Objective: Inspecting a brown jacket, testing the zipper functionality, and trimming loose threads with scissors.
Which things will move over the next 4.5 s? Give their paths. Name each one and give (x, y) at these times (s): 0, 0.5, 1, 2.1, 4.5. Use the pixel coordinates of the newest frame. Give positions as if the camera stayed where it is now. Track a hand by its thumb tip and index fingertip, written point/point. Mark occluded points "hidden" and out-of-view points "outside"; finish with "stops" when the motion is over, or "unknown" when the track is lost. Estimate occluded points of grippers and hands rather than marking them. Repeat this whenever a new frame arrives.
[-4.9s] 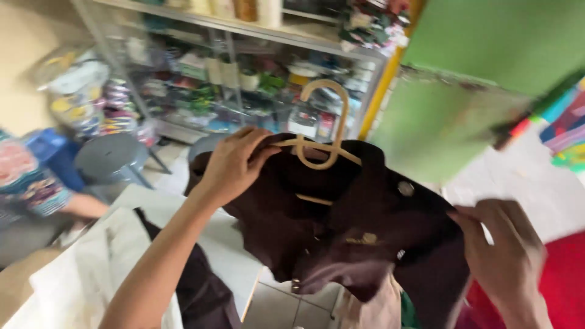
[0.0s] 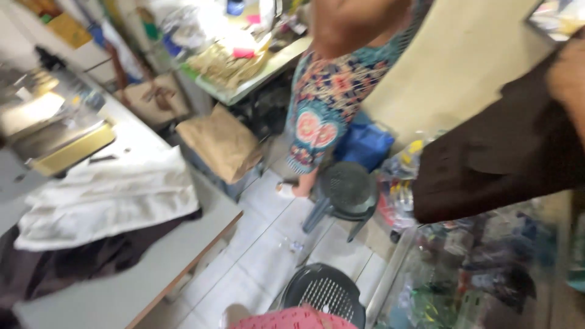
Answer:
brown jacket with grey hanger: (78, 262) (78, 262) (78, 262) (66, 257) outside
white garment: (110, 199) (110, 199) (110, 199) (83, 193) hidden

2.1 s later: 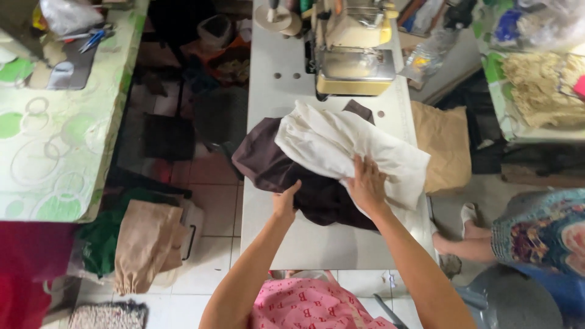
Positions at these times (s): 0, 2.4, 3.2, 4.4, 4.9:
brown jacket with grey hanger: (297, 181) outside outside outside outside
white garment: (352, 151) hidden (2, 245) outside outside
left hand: (304, 176)/(289, 180) outside outside outside outside

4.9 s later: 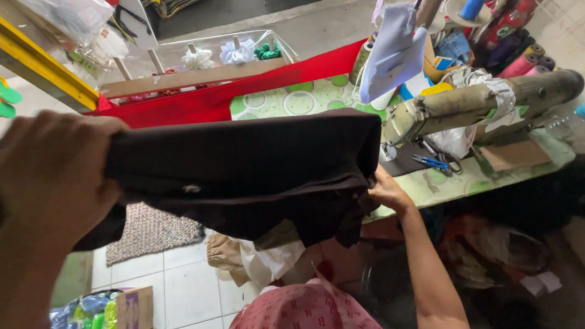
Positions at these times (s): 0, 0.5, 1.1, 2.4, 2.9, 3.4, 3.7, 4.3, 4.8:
brown jacket with grey hanger: (247, 169) (274, 181) (313, 170) (304, 182) (307, 170) (308, 160) (305, 165) (302, 173) (306, 171)
left hand: (115, 176)/(125, 139) (92, 180)/(92, 157) (242, 122)/(239, 120) (287, 207)/(286, 186) (301, 177)/(299, 160) (308, 156)/(305, 140) (287, 149)/(291, 140) (244, 260)/(248, 234) (257, 221)/(257, 225)
right hand: (358, 189)/(357, 164) (465, 227)/(475, 219) (443, 227)/(435, 224) (402, 286)/(397, 268) (444, 236)/(447, 225) (355, 227)/(349, 223) (306, 221)/(309, 207) (314, 221)/(314, 214) (326, 197)/(326, 193)

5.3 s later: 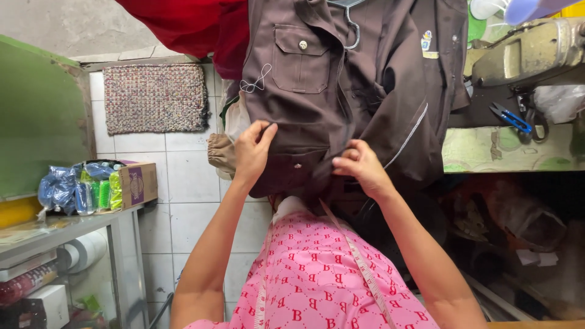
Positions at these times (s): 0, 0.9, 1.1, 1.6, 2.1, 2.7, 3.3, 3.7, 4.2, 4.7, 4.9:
brown jacket with grey hanger: (347, 101) (354, 99) (353, 99) (353, 101) (351, 100) (350, 90) (355, 85) (354, 81) (358, 75) (346, 75) (358, 73)
left hand: (274, 127)/(274, 130) (267, 74)/(269, 78) (273, 82)/(274, 80) (316, 160)/(316, 138) (298, 141)/(298, 142) (354, 161)/(360, 139) (314, 138)/(327, 97) (305, 150)/(327, 116) (375, 128)/(368, 101) (366, 156)/(388, 118) (377, 151)/(392, 130)
right hand: (333, 160)/(342, 145) (387, 111)/(388, 108) (381, 113)/(382, 109) (381, 130)/(384, 115) (384, 168)/(404, 165) (368, 158)/(391, 140) (474, 157)/(489, 147) (471, 160)/(478, 159) (347, 160)/(345, 145) (418, 168)/(431, 165) (454, 161)/(460, 160)

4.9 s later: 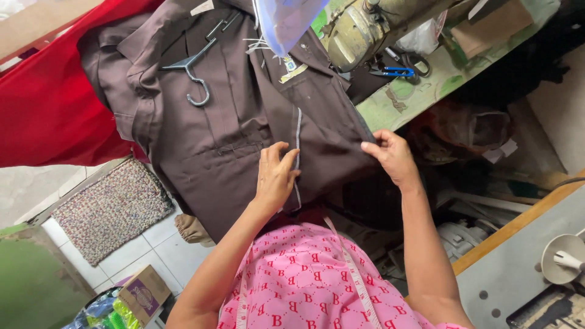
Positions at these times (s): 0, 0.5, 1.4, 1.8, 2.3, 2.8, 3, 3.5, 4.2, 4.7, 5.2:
brown jacket with grey hanger: (238, 123) (235, 122) (229, 143) (233, 141) (239, 141) (235, 147) (237, 145) (231, 153) (233, 150) (232, 134) (232, 130)
left hand: (297, 173)/(296, 152) (282, 104)/(288, 107) (217, 156)/(211, 155) (229, 183)/(231, 179) (184, 186)/(186, 190) (194, 211)/(190, 209) (198, 209)/(194, 207) (217, 219)/(208, 215) (256, 250)/(248, 250) (244, 200)/(237, 192) (239, 122)/(226, 112)
right hand: (362, 145)/(366, 140) (344, 181)/(340, 166) (283, 223)/(271, 211) (297, 162)/(297, 158) (321, 149)/(323, 139) (266, 187)/(264, 184) (270, 168)/(269, 168) (276, 169)/(272, 169) (313, 219)/(311, 217) (312, 166)/(303, 147) (317, 172)/(321, 164)

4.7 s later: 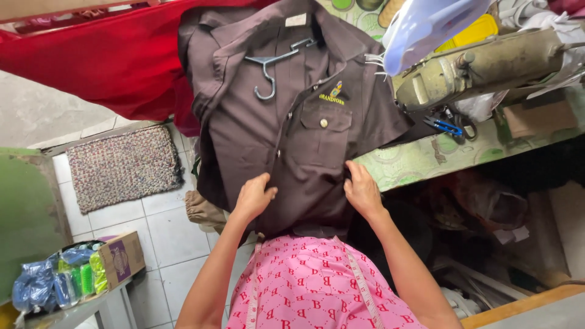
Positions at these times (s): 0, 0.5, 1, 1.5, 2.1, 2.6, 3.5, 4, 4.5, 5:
brown jacket with grey hanger: (288, 128) (290, 125) (287, 121) (283, 119) (280, 107) (275, 100) (279, 99) (276, 105) (278, 105) (281, 100)
left hand: (276, 190)/(271, 182) (301, 119)/(293, 107) (287, 71)/(286, 71) (286, 90)/(284, 83) (310, 104)/(313, 103) (307, 106)/(310, 109) (298, 114)/(299, 118) (275, 113)/(276, 107) (282, 114)/(277, 109) (277, 109)/(274, 104)
right hand: (348, 181)/(347, 161) (351, 188)/(355, 182) (352, 186)/(356, 180) (351, 186)/(357, 180) (308, 87)/(321, 89) (335, 78)/(337, 76) (341, 75)/(344, 72) (294, 55)/(298, 39) (296, 78)/(294, 64) (293, 81)/(291, 71)

